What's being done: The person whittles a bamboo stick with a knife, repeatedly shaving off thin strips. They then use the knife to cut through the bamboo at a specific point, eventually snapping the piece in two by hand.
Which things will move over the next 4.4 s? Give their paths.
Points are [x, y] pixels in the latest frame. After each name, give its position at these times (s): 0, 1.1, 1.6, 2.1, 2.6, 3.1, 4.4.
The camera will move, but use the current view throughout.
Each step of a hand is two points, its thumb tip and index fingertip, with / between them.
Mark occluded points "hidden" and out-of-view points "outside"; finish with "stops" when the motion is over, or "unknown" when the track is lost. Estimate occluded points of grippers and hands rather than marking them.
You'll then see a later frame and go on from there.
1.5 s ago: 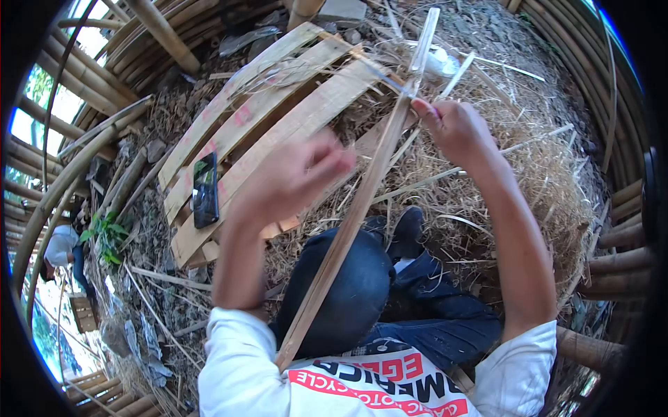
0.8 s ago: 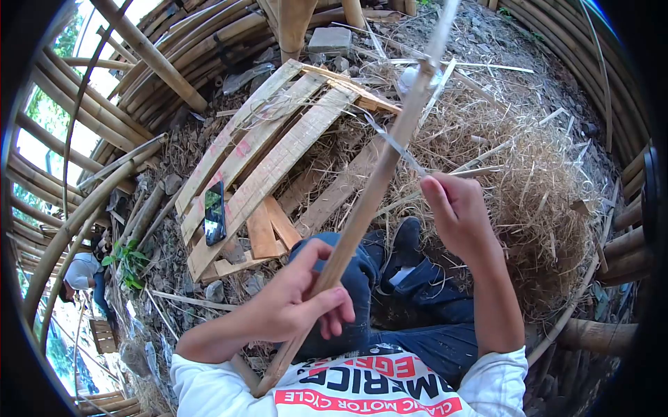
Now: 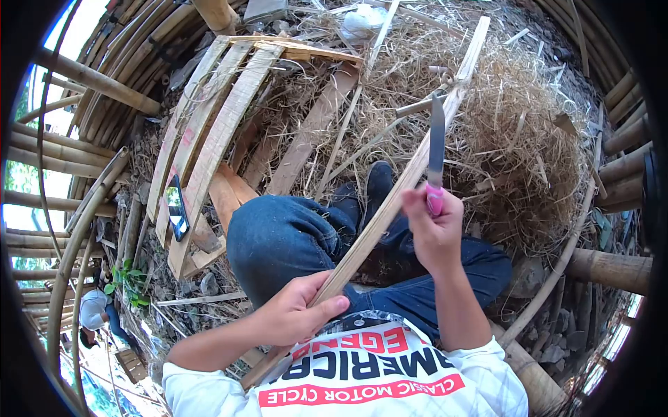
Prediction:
long split bamboo stick: [395, 200] [411, 205] [412, 212] [417, 205] [422, 210] [426, 206] [434, 206]
knife with pink handle: [435, 167] [402, 224] [407, 212] [386, 242] [408, 226] [436, 196] [439, 198]
left hand: [350, 297]/[355, 286] [365, 289]/[362, 281] [356, 280]/[362, 270] [359, 280]/[363, 279] [362, 285]/[362, 285] [366, 292]/[361, 286] [367, 303]/[360, 289]
right hand: [404, 190]/[407, 211] [404, 232]/[422, 247] [410, 222]/[428, 240] [389, 251]/[413, 265] [411, 239]/[430, 252] [437, 206]/[456, 223] [438, 209]/[453, 227]

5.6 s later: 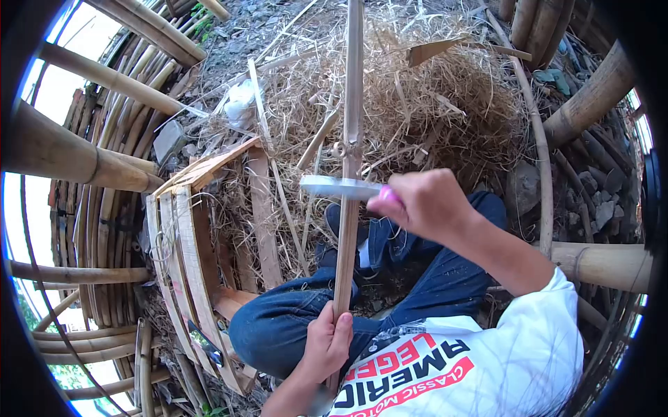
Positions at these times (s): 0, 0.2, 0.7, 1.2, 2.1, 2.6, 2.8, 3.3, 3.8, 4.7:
long split bamboo stick: [350, 203] [354, 200] [364, 209] [354, 206] [354, 202] [370, 190] [370, 194] [364, 195] [339, 198] [352, 203]
knife with pink handle: [358, 190] [364, 185] [376, 167] [428, 95] [372, 170] [406, 116] [407, 124] [381, 162] [431, 92] [415, 89]
left hand: [347, 308]/[347, 315] [349, 307]/[350, 312] [352, 313]/[350, 323] [344, 313]/[345, 320] [342, 316]/[349, 319] [350, 319]/[356, 325] [349, 320]/[356, 327] [349, 315]/[353, 319] [337, 311]/[342, 315] [336, 317]/[339, 320]
right hand: [372, 194]/[406, 194] [373, 201]/[408, 195] [386, 175]/[420, 163] [433, 103]/[458, 109] [384, 185]/[412, 174] [403, 131]/[423, 127] [409, 143]/[427, 147] [385, 176]/[419, 166] [439, 111]/[456, 128] [415, 108]/[434, 117]

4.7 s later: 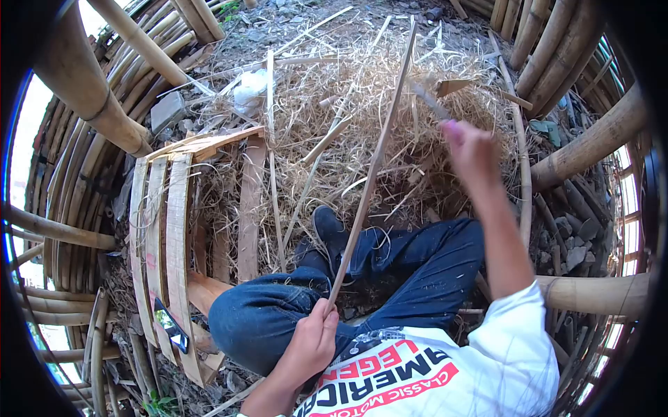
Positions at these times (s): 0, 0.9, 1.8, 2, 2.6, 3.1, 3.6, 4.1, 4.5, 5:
long split bamboo stick: [365, 200] [368, 192] [366, 203] [381, 215] [368, 225] [368, 237] [376, 244] [373, 241] [373, 238] [380, 239]
knife with pink handle: [439, 113] [356, 232] [376, 189] [387, 185] [365, 229] [368, 235] [371, 241] [389, 201] [388, 188] [382, 195]
left hand: [334, 308]/[334, 313] [345, 312]/[345, 310] [356, 320]/[343, 317] [370, 319]/[357, 315] [362, 317]/[349, 309] [361, 317]/[348, 308] [367, 322]/[354, 309] [369, 321]/[354, 314] [371, 324]/[354, 315] [363, 313]/[356, 307]
right hand: [438, 128]/[448, 139] [365, 245]/[379, 251] [394, 194]/[393, 208] [402, 193]/[408, 215] [378, 231]/[387, 249] [381, 238]/[386, 248] [384, 242]/[392, 256] [399, 212]/[403, 227] [399, 199]/[403, 209] [393, 195]/[403, 208]

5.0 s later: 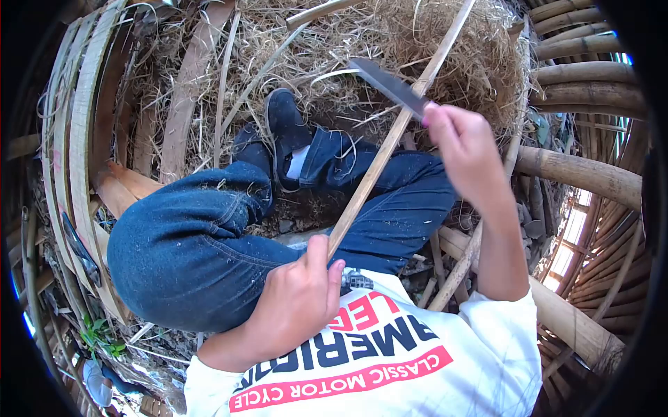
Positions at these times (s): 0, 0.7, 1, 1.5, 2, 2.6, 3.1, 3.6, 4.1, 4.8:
long split bamboo stick: [382, 158] [378, 163] [372, 166] [370, 167] [362, 169] [351, 174] [360, 180] [355, 169] [347, 157] [340, 155]
knife with pink handle: [407, 99] [401, 121] [393, 111] [398, 109] [386, 127] [371, 137] [411, 122] [397, 112] [302, 224] [325, 177]
left hand: [336, 262]/[327, 250] [332, 259]/[322, 252] [334, 257]/[322, 252] [332, 257]/[321, 251] [327, 255]/[316, 251] [325, 256]/[313, 246] [331, 277]/[318, 250] [337, 289]/[320, 266] [343, 281]/[326, 257] [335, 292]/[321, 252]
right hand: [429, 107]/[426, 128] [416, 132]/[426, 157] [410, 118]/[421, 148] [416, 119]/[421, 145] [399, 143]/[403, 163] [369, 162]/[367, 177] [363, 157]/[385, 164] [402, 148]/[391, 155] [318, 243]/[345, 227] [338, 201]/[368, 201]

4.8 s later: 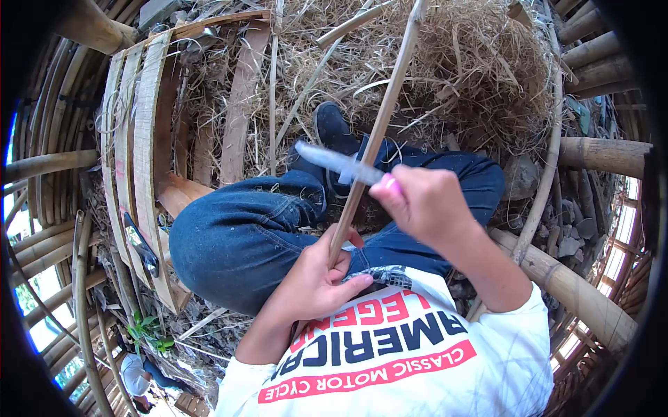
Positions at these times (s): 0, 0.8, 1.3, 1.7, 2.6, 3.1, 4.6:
long split bamboo stick: [372, 152] [363, 152] [364, 152] [373, 154] [363, 150] [358, 148] [355, 142]
knife with pink handle: [358, 171] [353, 171] [328, 204] [346, 209] [362, 117] [362, 98] [336, 171]
right hand: [368, 190]/[399, 191] [362, 187]/[392, 188] [338, 217]/[370, 207] [373, 216]/[387, 208] [381, 121]/[390, 125] [383, 100]/[393, 110] [360, 169]/[371, 172]

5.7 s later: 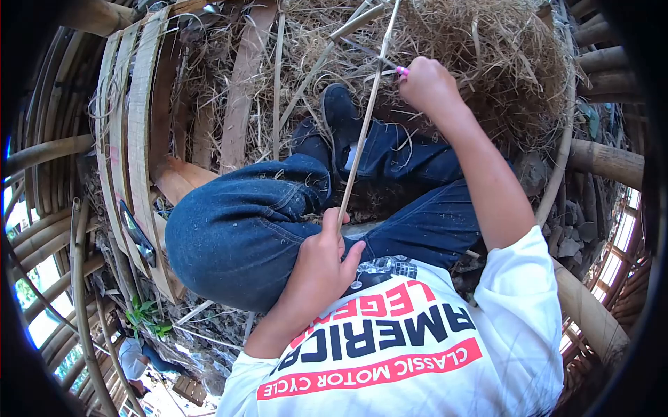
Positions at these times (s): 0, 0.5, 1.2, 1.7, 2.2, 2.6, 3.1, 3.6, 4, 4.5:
long split bamboo stick: [365, 127] [365, 126] [367, 127] [356, 135] [351, 142] [350, 142] [352, 142] [352, 137] [360, 129] [365, 124]
knife with pink handle: [384, 60] [385, 47] [346, 160] [344, 152] [345, 136] [359, 101] [365, 77] [366, 59] [369, 59] [397, 44]
left hand: [358, 243]/[345, 220] [359, 243]/[345, 220] [363, 240]/[345, 225] [351, 232]/[338, 217] [349, 233]/[336, 218] [347, 234]/[333, 218] [346, 238]/[334, 220] [348, 238]/[334, 218] [352, 241]/[337, 222] [360, 244]/[344, 226]
right hand: [406, 78]/[413, 75] [407, 60]/[413, 58] [372, 169]/[382, 170] [368, 157]/[382, 157] [369, 146]/[375, 147] [375, 113]/[388, 111] [383, 84]/[391, 80] [385, 66]/[393, 64] [377, 71]/[390, 76] [411, 55]/[422, 61]

